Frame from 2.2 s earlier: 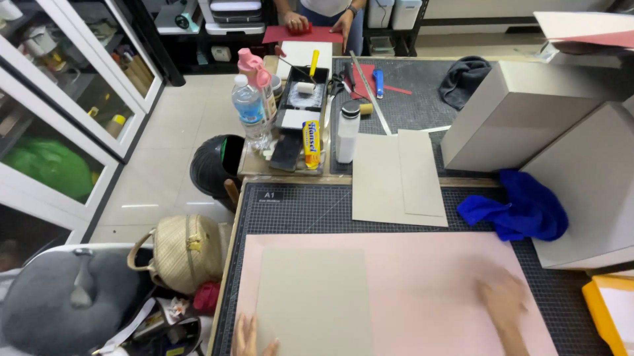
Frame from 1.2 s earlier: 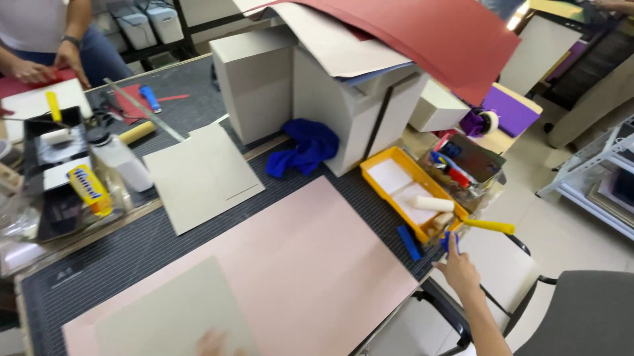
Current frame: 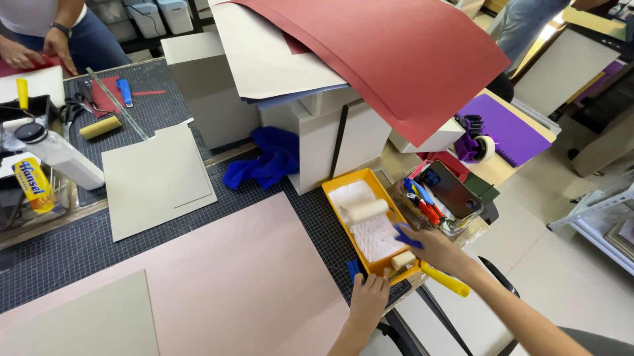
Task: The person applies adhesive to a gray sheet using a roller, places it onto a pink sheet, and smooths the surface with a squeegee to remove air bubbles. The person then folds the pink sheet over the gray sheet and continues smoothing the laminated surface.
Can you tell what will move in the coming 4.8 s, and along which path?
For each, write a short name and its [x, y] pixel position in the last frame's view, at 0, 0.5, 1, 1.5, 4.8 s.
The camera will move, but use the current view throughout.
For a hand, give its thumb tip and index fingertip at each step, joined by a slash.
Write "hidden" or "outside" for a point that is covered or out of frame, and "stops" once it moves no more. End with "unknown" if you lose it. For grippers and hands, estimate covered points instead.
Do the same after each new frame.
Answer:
blue-handled glue roller: [403, 234] [416, 259] [395, 228] [400, 232] outside
left hand: [383, 290]/[385, 278] [384, 290]/[387, 278] [386, 295]/[387, 278] [386, 292]/[388, 278] outside
right hand: [406, 247]/[396, 228] [431, 267]/[407, 245] [410, 244]/[393, 222] [408, 248]/[394, 226] outside

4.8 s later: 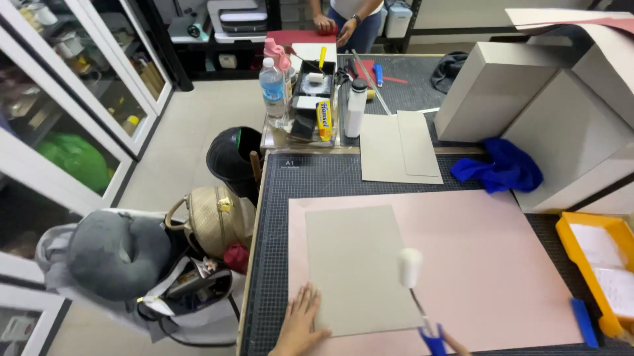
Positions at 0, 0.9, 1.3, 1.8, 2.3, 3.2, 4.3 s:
blue-handled glue roller: [432, 338] [416, 292] [408, 270] [402, 241] [390, 243] [368, 245] [339, 247]
left hand: [330, 332]/[318, 291] [317, 311]/[319, 295] [318, 304]/[318, 293] [319, 305]/[319, 295] [329, 346]/[314, 284] [327, 339]/[318, 291] [338, 346]/[304, 288]

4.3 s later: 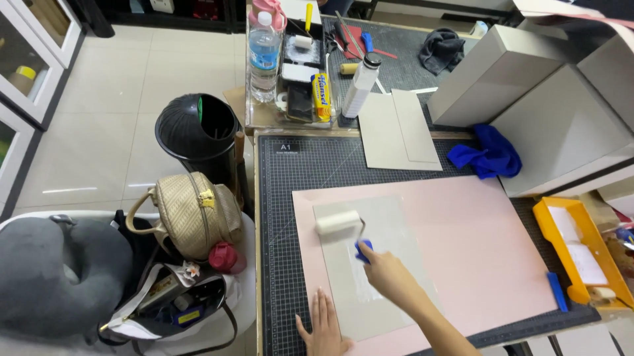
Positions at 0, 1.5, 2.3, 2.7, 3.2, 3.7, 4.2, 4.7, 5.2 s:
blue-handled glue roller: [364, 250] hidden hidden [504, 266] [480, 254] [471, 259] [467, 258] [463, 259] [472, 297]
narrow gray board strip: [413, 125] [413, 125] [417, 153] [459, 248] [443, 243] [437, 247] [432, 248] stops
left hand: [353, 345]/[325, 296] [387, 217]/[389, 203] [421, 190]/[412, 183] [462, 299]/[451, 294] [335, 303]/[319, 292] [329, 294]/[310, 282] [333, 294]/[314, 280] [336, 294]/[318, 279] [443, 327]/[444, 308]

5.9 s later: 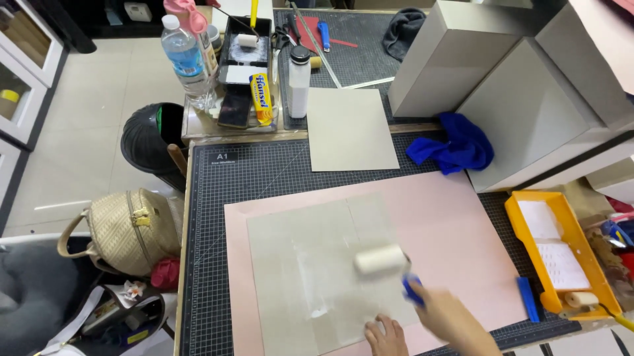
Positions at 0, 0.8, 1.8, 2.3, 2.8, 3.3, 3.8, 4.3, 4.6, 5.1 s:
blue-handled glue roller: [411, 285] [412, 269] [447, 355] [434, 348] [440, 354] [400, 243] [379, 272] outside outside [346, 237]
left hand: [393, 323]/[391, 319] [389, 318]/[388, 318] [358, 244]/[362, 239] [358, 244]/[360, 238] [352, 245]/[360, 243] [329, 284]/[336, 262] [272, 355]/[286, 325] [280, 351]/[287, 324] [279, 347]/[288, 325] [284, 343]/[288, 324]
right hand: [415, 302]/[405, 283] [404, 254]/[393, 237] outside/[442, 344] outside/[433, 343] outside/[438, 346] [412, 261]/[394, 236] [389, 301]/[377, 266] outside outside [355, 260]/[342, 228]

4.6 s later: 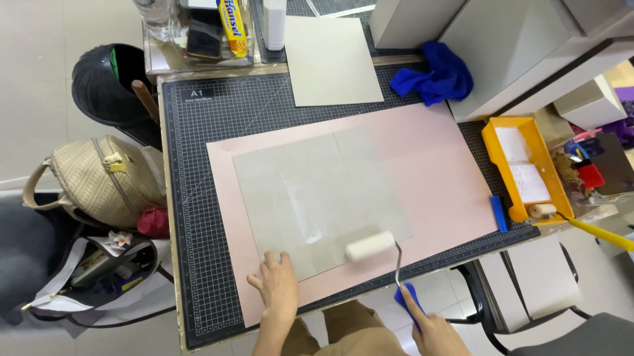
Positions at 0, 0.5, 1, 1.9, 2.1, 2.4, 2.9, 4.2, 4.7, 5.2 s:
blue-handled glue roller: [404, 293] [336, 167] [316, 176] [270, 182] [287, 228] [273, 194] hidden [407, 217] [421, 210] [451, 261]
left hand: [278, 275]/[285, 256] [283, 272]/[284, 256] [286, 270]/[287, 257] [293, 273]/[290, 258] [294, 272]/[290, 259] [285, 277]/[285, 255] [258, 202]/[273, 191] [266, 197]/[273, 194] [264, 196]/[275, 192] [321, 230]/[325, 212]
right hand: [417, 327]/[404, 286] [347, 189]/[332, 160] [330, 198]/[313, 167] [285, 211]/[271, 180] [303, 256]/[283, 220] [287, 224]/[271, 189] unknown

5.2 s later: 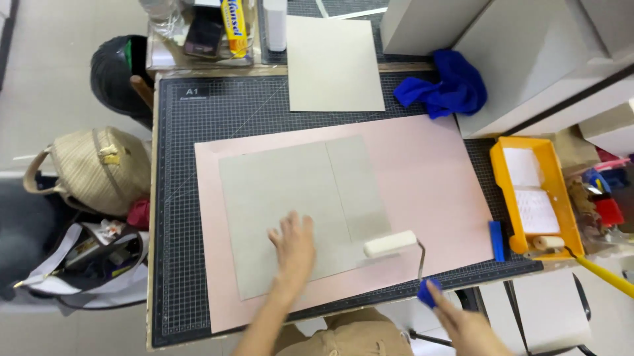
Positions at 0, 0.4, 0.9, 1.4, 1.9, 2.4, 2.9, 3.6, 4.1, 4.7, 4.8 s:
blue-handled glue roller: [428, 290] [385, 211] [346, 165] [378, 312] [292, 154] [335, 317] [236, 169] [326, 339] [557, 249] [551, 250] [551, 250]
large gray board sheet: [284, 215] [284, 215] [284, 215] [284, 215] [284, 215] [284, 215] [284, 215] [284, 215] [284, 215] [295, 214] [303, 212]
narrow gray board strip: [359, 196] [359, 196] [359, 196] [359, 196] [359, 196] [359, 196] [359, 196] [359, 196] [359, 196] [369, 201] [375, 201]
left hand: [299, 240]/[306, 222] [353, 280]/[357, 256] [350, 280]/[354, 257] [251, 303]/[264, 279] [256, 302]/[264, 282] [259, 301]/[263, 282] [261, 298]/[265, 281] [200, 310]/[203, 284] [215, 261]/[209, 239] [232, 231]/[231, 218] [239, 226]/[242, 215]
right hand: [439, 315]/[430, 278] [388, 217]/[381, 205] [349, 177]/[346, 162] [384, 327]/[384, 296] [297, 156]/[293, 146] [335, 330]/[334, 301] [238, 176]/[239, 165] [317, 336]/[320, 295] [540, 253]/[571, 249] [396, 205]/[390, 209] [403, 205]/[398, 208]

